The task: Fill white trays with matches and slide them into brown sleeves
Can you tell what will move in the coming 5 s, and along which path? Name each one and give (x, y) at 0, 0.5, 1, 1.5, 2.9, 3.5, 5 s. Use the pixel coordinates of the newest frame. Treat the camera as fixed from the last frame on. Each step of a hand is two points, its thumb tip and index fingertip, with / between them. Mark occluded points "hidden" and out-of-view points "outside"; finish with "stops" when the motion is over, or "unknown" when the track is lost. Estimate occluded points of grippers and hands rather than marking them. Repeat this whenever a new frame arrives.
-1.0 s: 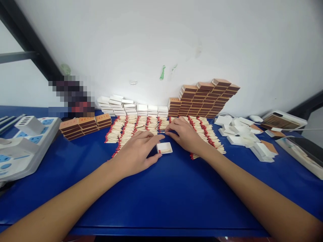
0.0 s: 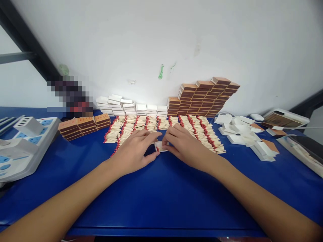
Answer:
red-tipped matchstick: hidden (177, 129) (175, 129) (163, 149) hidden hidden hidden
left hand: (157, 150)/(163, 135) (160, 154)/(164, 143) (158, 151)/(162, 139) (158, 152)/(164, 136) stops
right hand: (164, 145)/(165, 148) (179, 128)/(179, 131) (175, 128)/(177, 132) (163, 145)/(164, 148) (174, 128)/(176, 130) (176, 128)/(179, 132) (173, 130)/(177, 134)

